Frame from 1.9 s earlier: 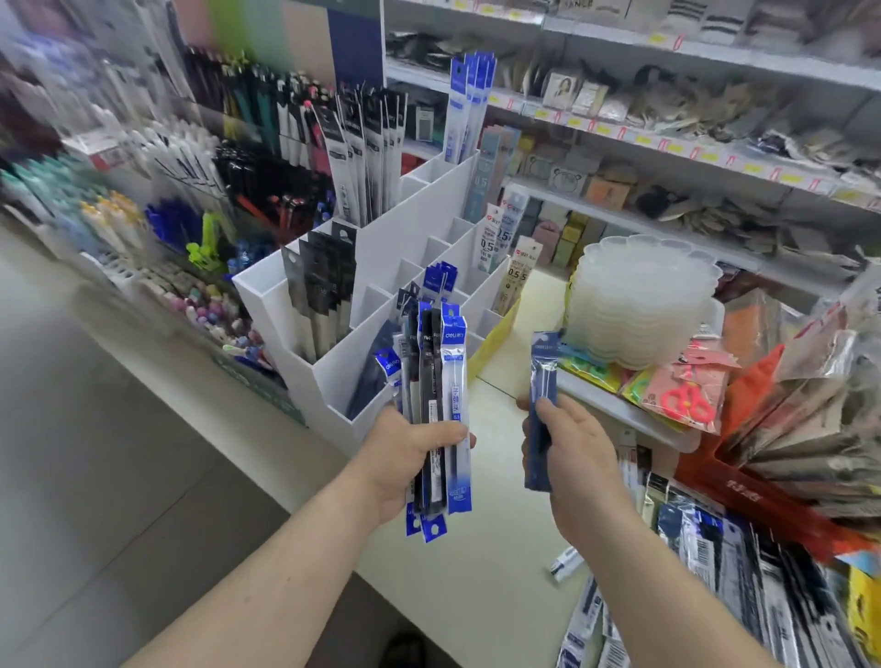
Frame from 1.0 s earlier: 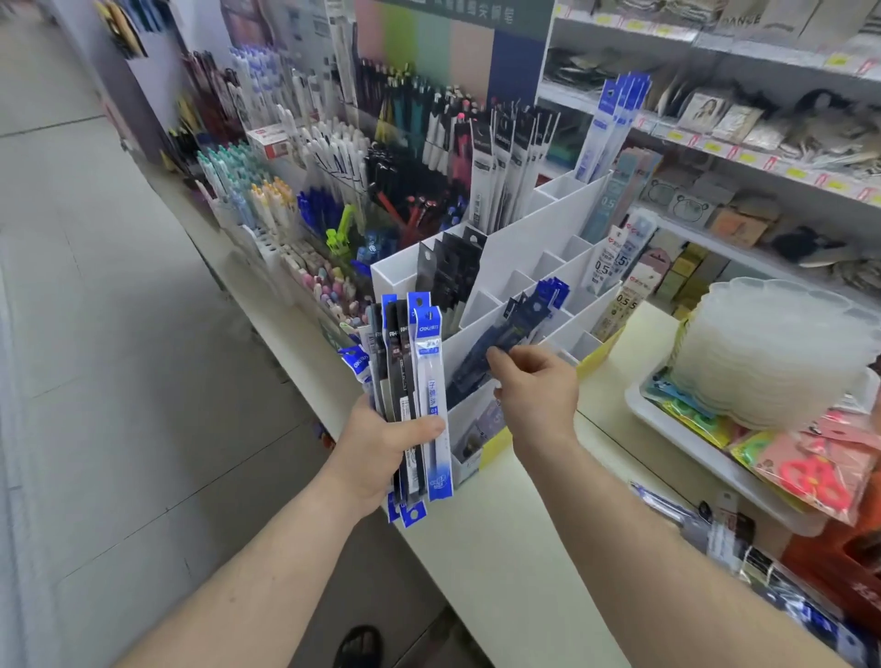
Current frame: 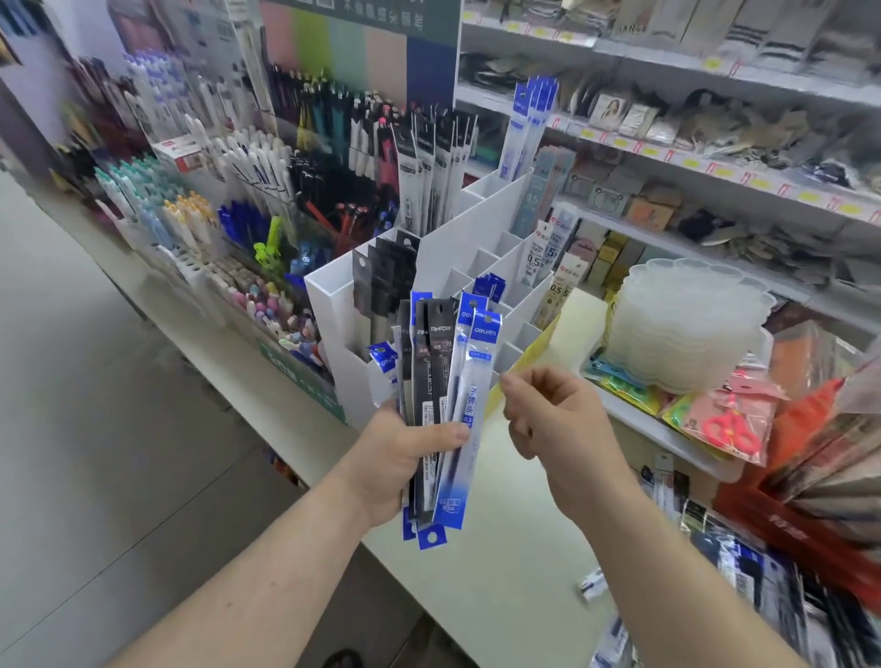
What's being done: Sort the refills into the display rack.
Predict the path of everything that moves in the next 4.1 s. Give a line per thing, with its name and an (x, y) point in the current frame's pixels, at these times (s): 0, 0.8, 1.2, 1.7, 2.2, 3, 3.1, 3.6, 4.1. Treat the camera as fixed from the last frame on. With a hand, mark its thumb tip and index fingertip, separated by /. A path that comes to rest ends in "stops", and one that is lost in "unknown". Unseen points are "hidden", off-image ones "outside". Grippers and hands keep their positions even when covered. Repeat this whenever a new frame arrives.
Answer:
bundle of assorted refill packs: (429, 413) (443, 395) (440, 336) (423, 203) (404, 155) (410, 166) (418, 166) (502, 289) (501, 347)
blue and white refill pack: (468, 417) (488, 382) (555, 326) (581, 164) (553, 109) (525, 127) (526, 127) hidden hidden
black refill pack with barcode: hidden hidden hidden hidden hidden hidden hidden (526, 296) (579, 336)
left hand: (468, 439)/(474, 403) (496, 417)/(486, 381) (480, 341)/(473, 333) (469, 208)/(465, 203) (447, 161)/(445, 154) (451, 171)/(447, 164) (462, 174)/(460, 167) (551, 299)/(558, 284) (532, 354)/(549, 340)
right hand: (498, 379)/(503, 396) (493, 359)/(500, 375) (555, 310)/(567, 333) (575, 162)/(571, 179) (551, 109)/(540, 130) (507, 154)/(507, 172) (507, 162)/(510, 176) (535, 243)/(535, 260) (561, 304)/(565, 305)

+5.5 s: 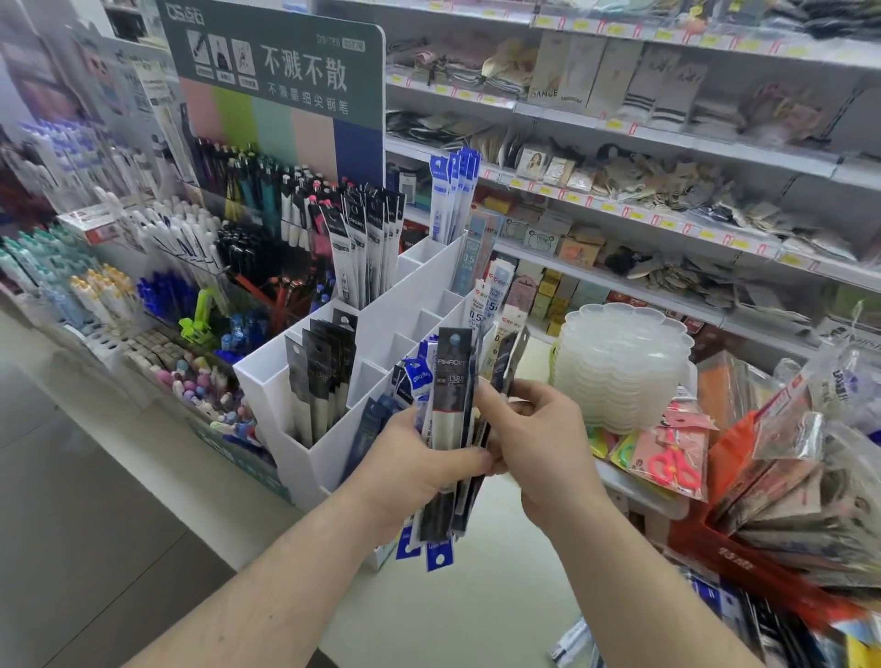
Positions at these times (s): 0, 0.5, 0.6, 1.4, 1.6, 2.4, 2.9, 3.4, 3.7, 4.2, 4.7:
bundle of assorted refill packs: (440, 443) (414, 443) (413, 440) (425, 436) (432, 436) (408, 433) (400, 437) (403, 423) (406, 418) (409, 426) (402, 432)
black refill pack with barcode: (489, 427) (477, 430) (476, 438) (460, 424) (470, 424) (426, 398) (436, 411) (440, 402) (445, 398) (455, 418) (454, 419)
black refill pack with white band: (446, 430) (504, 412) (501, 416) (516, 420) (515, 441) (512, 438) (494, 444) (486, 432) (496, 422) (508, 424) (512, 406)
left hand: (493, 460)/(486, 429) (447, 448)/(463, 434) (450, 442)/(463, 431) (459, 439)/(462, 419) (476, 440)/(469, 414) (451, 427)/(451, 411) (450, 428)/(440, 408) (444, 409)/(440, 396) (450, 413)/(444, 385) (451, 422)/(451, 390) (440, 415)/(466, 397)
right hand: (476, 378)/(481, 381) (494, 392)/(499, 405) (492, 392)/(495, 405) (515, 387)/(507, 386) (476, 403)/(468, 405) (496, 368)/(469, 404) (457, 404)/(445, 425) (455, 400)/(451, 421) (464, 388)/(466, 398) (457, 398)/(463, 410) (451, 392)/(460, 409)

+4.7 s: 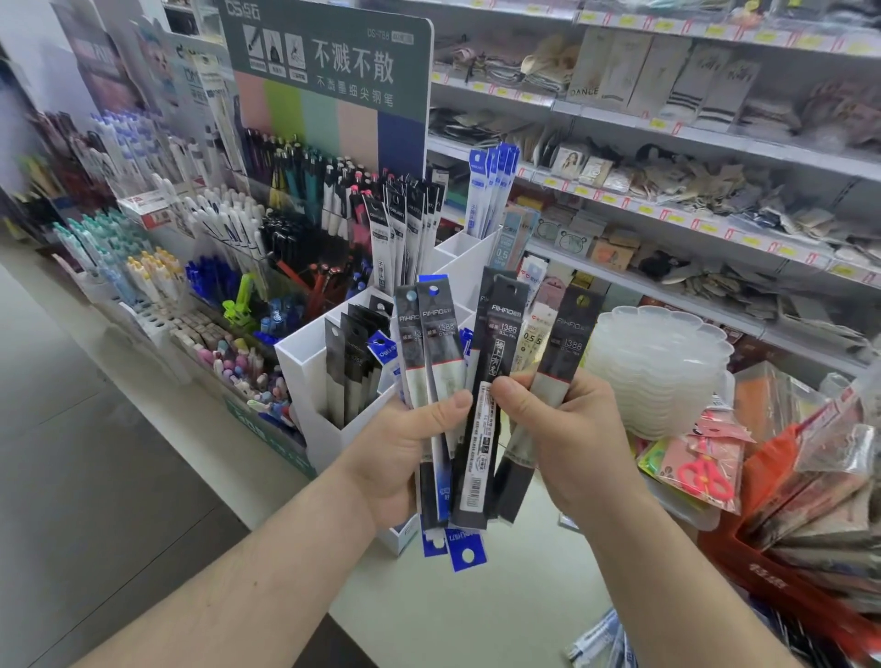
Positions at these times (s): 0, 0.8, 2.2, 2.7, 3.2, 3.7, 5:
bundle of assorted refill packs: (434, 416) (440, 397) (386, 408) (263, 369) (235, 378) (230, 382) (377, 430)
black refill pack with barcode: (486, 406) (489, 404) (446, 404) hidden hidden hidden hidden
black refill pack with white band: (545, 397) (527, 397) (465, 406) (477, 401) (372, 341) (352, 364) hidden
pair of black refill packs: hidden hidden hidden (299, 354) (265, 364) (261, 363) (419, 419)
left hand: (472, 402)/(498, 386) (491, 399)/(487, 371) (435, 404)/(428, 371) (309, 368)/(294, 345) (275, 375)/(258, 355) (268, 377)/(251, 355) (437, 438)/(435, 397)
right hand: (483, 380)/(492, 397) (479, 375)/(481, 391) (448, 355)/(443, 375) (466, 357)/(469, 374) (354, 349)/(352, 367) (317, 392)/(347, 406) (410, 396)/(402, 402)

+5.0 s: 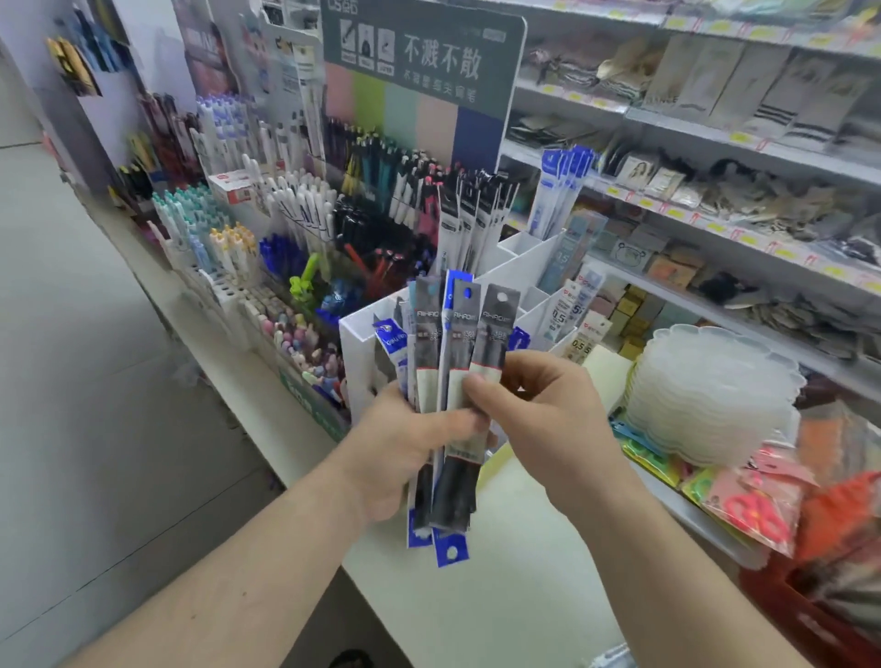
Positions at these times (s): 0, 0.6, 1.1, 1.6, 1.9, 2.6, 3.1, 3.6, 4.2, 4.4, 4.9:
bundle of assorted refill packs: (434, 410) (490, 429) (481, 440) (449, 474) (414, 436) (321, 350) (326, 349) (325, 356) (333, 329) (401, 375) (482, 402)
pair of black refill packs: (475, 406) (560, 423) (531, 441) (497, 462) (472, 434) (454, 370) (446, 344) (423, 350) hidden hidden hidden
blue and white refill pack: (449, 379) (505, 407) (501, 417) (472, 445) (437, 416) (345, 337) (352, 346) (349, 351) (361, 320) (432, 365) (559, 410)
black refill pack with white band: (425, 393) (484, 418) (477, 429) (446, 456) (408, 419) (334, 313) (349, 318) (345, 323) (342, 293) (412, 340) (501, 392)
left hand: (492, 426)/(492, 387) (551, 434)/(547, 413) (556, 427)/(537, 415) (536, 475)/(518, 443) (471, 452)/(479, 409) (356, 365)/(366, 345) (346, 378)/(379, 369) (354, 390)/(373, 366) (382, 369)/(388, 348) (458, 404)/(476, 376) (518, 418)/(538, 393)
right hand: (469, 382)/(461, 387) (560, 394)/(552, 414) (532, 412)/(526, 418) (496, 435)/(493, 451) (471, 406)/(479, 429) (452, 348)/(460, 385) (437, 340)/(438, 348) (393, 360)/(395, 373) (444, 336)/(441, 346) (422, 327)/(431, 339) (553, 366)/(541, 362)

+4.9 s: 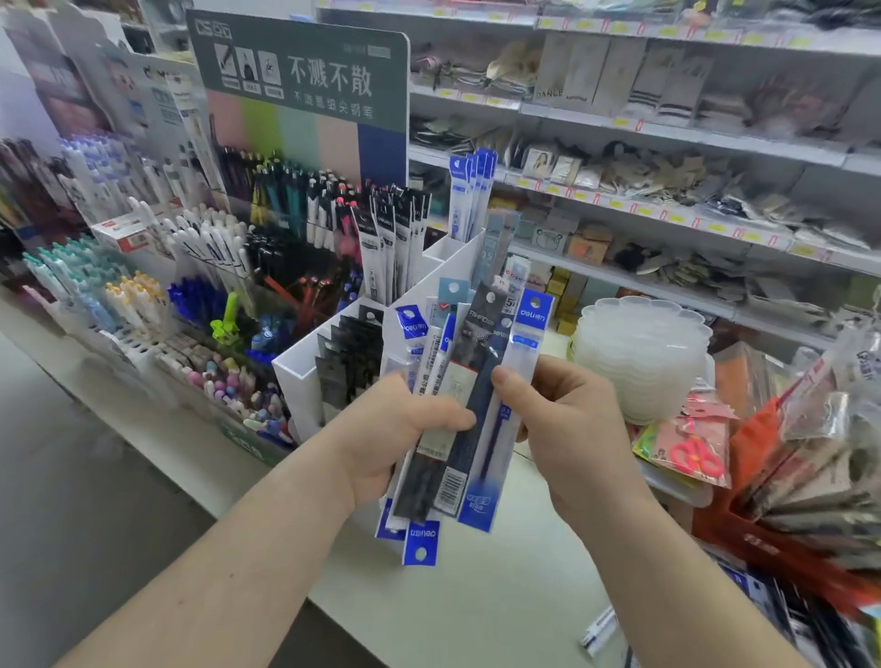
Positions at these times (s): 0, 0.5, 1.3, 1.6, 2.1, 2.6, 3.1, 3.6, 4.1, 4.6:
bundle of assorted refill packs: (434, 416) (409, 383) (344, 313) (360, 224) (357, 243) (364, 249) (370, 249) (452, 318) (458, 396) (394, 389)
blue and white refill pack: (507, 409) (561, 362) (504, 323) (525, 222) (478, 188) (469, 176) (471, 195) hidden hidden hidden
dark blue refill pack: (471, 420) (449, 378) (382, 296) (398, 216) (389, 234) (396, 240) (405, 239) (489, 314) (559, 379) (542, 402)
black refill pack with white band: (450, 402) (424, 372) (352, 305) (370, 217) (363, 232) (371, 240) (380, 238) (460, 311) (475, 381) (416, 373)
left hand: (471, 424)/(485, 395) (454, 397)/(437, 364) (382, 306)/(374, 283) (391, 226)/(396, 213) (385, 241)/(389, 224) (391, 244)/(393, 231) (401, 245)/(404, 228) (484, 314)/(490, 295) (499, 391)/(498, 381) (450, 392)/(436, 377)
right hand: (494, 368)/(482, 367) (556, 340)/(545, 362) (501, 318)/(498, 323) (518, 223)/(512, 235) (476, 179)/(475, 204) (472, 163)/(477, 189) (460, 210)/(461, 231) (491, 244)/(486, 260) (562, 341)/(545, 356) (535, 365)/(512, 377)

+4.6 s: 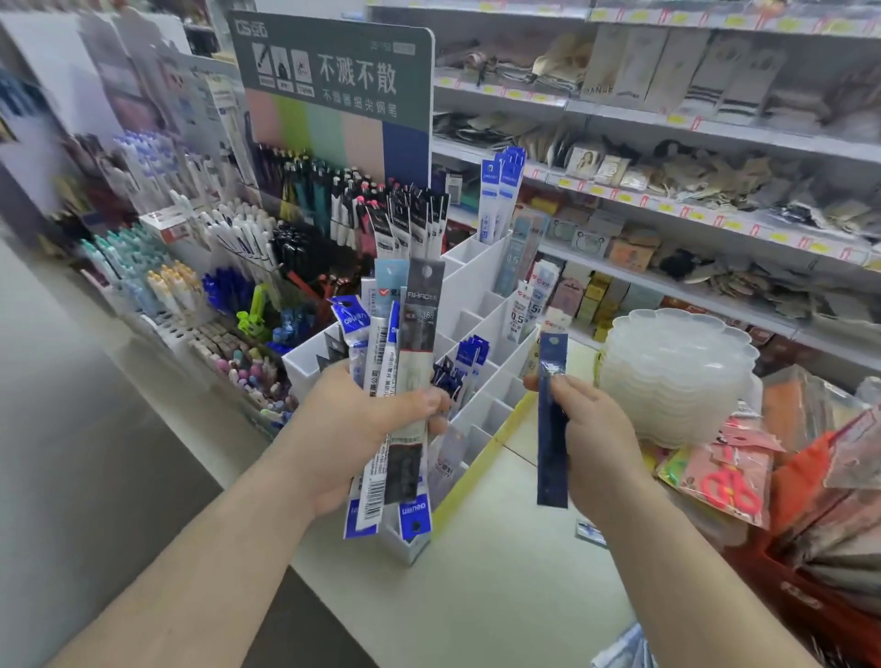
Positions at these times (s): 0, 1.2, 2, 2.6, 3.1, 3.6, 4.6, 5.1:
bundle of assorted refill packs: (390, 397) (417, 436) (404, 435) (408, 460) (405, 426) (408, 402) (455, 434) (455, 437)
black refill pack with white band: (413, 381) (455, 417) (513, 403) (499, 413) (529, 443) (592, 425) (563, 374) (501, 358)
pair of blue and white refill packs: hidden hidden (450, 447) (450, 478) (480, 386) (450, 403) (550, 379) (490, 371)
left hand: (445, 404)/(435, 387) (481, 432)/(472, 400) (459, 424)/(466, 401) (466, 461)/(467, 434) (490, 438)/(475, 407) (463, 385)/(457, 389) (471, 448)/(492, 431) (459, 461)/(477, 415)
right hand: (548, 378)/(521, 389) (439, 393)/(440, 395) (472, 388)/(480, 404) (457, 402)/(457, 422) (512, 390)/(513, 404) (538, 403)/(548, 407) (528, 363)/(532, 379) (474, 378)/(474, 377)

